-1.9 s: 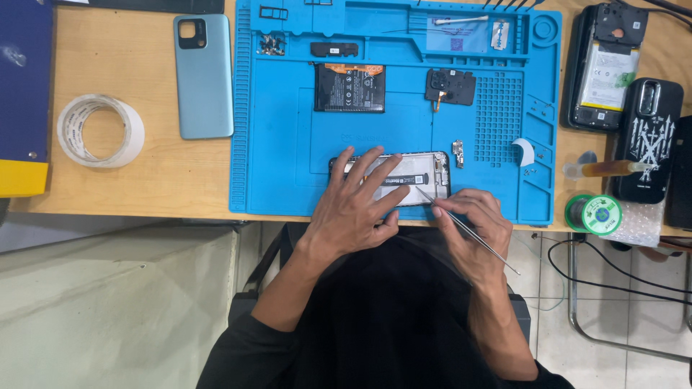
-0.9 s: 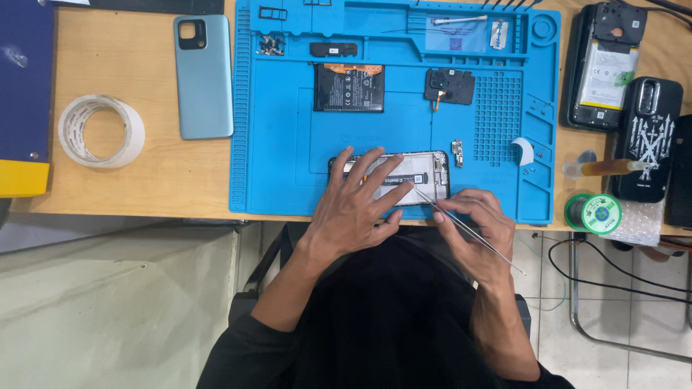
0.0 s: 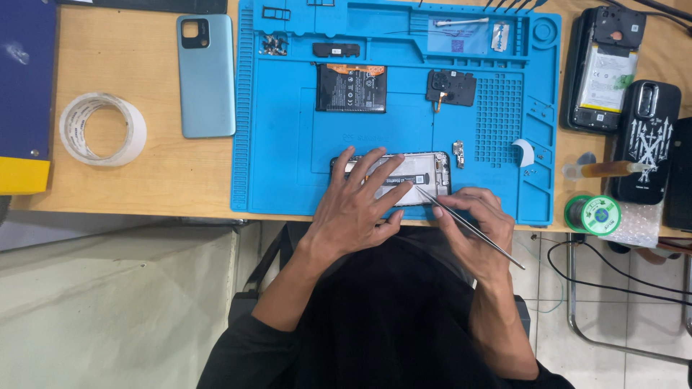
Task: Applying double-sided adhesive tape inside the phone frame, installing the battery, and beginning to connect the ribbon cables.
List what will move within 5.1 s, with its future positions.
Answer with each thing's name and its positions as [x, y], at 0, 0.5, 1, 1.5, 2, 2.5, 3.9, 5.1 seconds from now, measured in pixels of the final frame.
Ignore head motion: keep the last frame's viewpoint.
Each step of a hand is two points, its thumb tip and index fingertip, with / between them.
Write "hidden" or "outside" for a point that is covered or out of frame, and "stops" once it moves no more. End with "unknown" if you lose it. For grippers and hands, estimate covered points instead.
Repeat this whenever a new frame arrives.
metal tweezers: [469, 227] [475, 228] [471, 230] [474, 228] [471, 226] [477, 231] [474, 235] [485, 188]
white tape backing strip: [411, 198] [411, 198] [411, 198] [411, 198] [411, 198] [411, 198] [409, 199] [306, 157]
left hand: [398, 211]/[412, 184] [399, 210]/[417, 184] [399, 210]/[413, 189] [399, 211]/[413, 188] [399, 210]/[413, 186] [405, 204]/[408, 194] [395, 197]/[401, 198] [314, 172]/[315, 170]
right hand: [436, 206]/[441, 201] [435, 210]/[437, 206] [435, 215]/[441, 205] [438, 208]/[443, 201] [435, 211]/[439, 201] [434, 220]/[434, 216] [438, 214]/[439, 211] [501, 171]/[479, 161]

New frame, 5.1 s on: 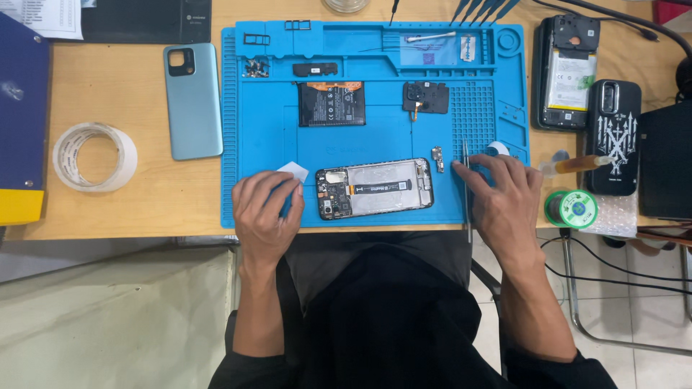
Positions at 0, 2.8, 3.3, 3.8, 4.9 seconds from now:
white tape backing strip: [292, 172] [304, 160] stops

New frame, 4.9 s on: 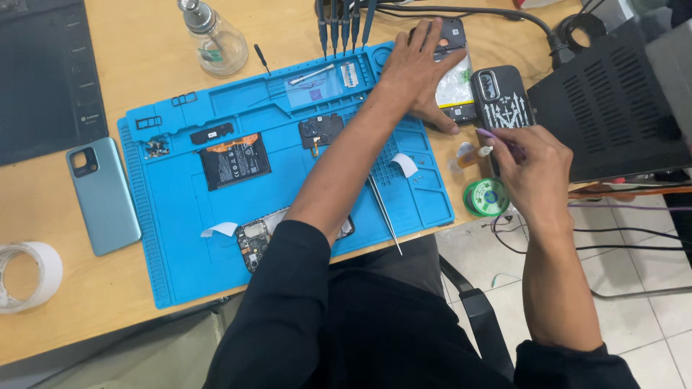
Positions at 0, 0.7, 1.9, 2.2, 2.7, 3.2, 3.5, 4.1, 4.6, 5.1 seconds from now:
purple charging cable: [506, 147] [476, 122] [474, 117] [478, 114] [500, 93] [490, 96] [476, 104] [509, 117] [526, 133] [521, 140]
opened phone with white battery: [454, 76] [454, 73] [463, 67] [460, 67] [473, 56] [472, 58] [468, 64] [483, 79] [496, 97] [491, 104]
left hand: [455, 133]/[465, 45] [453, 128]/[456, 46] [461, 119]/[465, 41] [484, 63]/[465, 35] [457, 89]/[487, 27] [443, 80]/[497, 49] [466, 98]/[489, 62] [467, 76]/[498, 71] [467, 123]/[499, 97] [489, 91]/[495, 94]
right hand: [493, 137]/[492, 131] [481, 134]/[480, 129] [472, 123]/[476, 125] [479, 118]/[484, 124] [497, 97]/[506, 108] [484, 102]/[492, 112] [472, 111]/[480, 121] [503, 118]/[512, 131] [519, 138]/[523, 142] [516, 146]/[522, 144]

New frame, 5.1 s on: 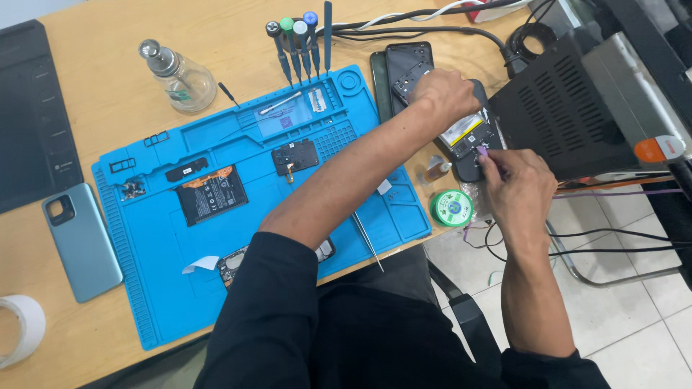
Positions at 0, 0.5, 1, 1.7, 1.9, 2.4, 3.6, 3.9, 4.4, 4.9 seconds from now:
white tape backing strip: [384, 187] [384, 187] [384, 187] [384, 187] [384, 187] [384, 187] [384, 187] [384, 187] [374, 183] [308, 311]
white tape backing strip: [201, 264] [201, 264] [201, 264] [201, 264] [201, 264] [201, 264] [201, 264] [201, 264] [201, 264] [234, 300]
purple charging cable: [483, 153] [479, 172] [456, 204] stops
opened phone with white battery: [457, 116] [435, 115] [435, 115] [435, 115] [435, 115] [438, 105] [401, 87] [393, 96] stops
left hand: [454, 105]/[461, 106] [322, 163]/[336, 120] [267, 303]/[229, 263] [263, 303]/[228, 269] [265, 301]/[231, 268] [266, 298]/[235, 271] [263, 299]/[233, 274] [262, 299]/[231, 272] [252, 296]/[209, 268] [224, 308]/[216, 300]
right hand: [483, 156]/[489, 154] [495, 181]/[506, 177] [359, 229]/[355, 218] [378, 233]/[375, 216] [459, 134]/[474, 120] [424, 120]/[450, 81] [381, 90]/[416, 52] [420, 76]/[447, 54] [368, 196]/[371, 180] [296, 312]/[297, 307]

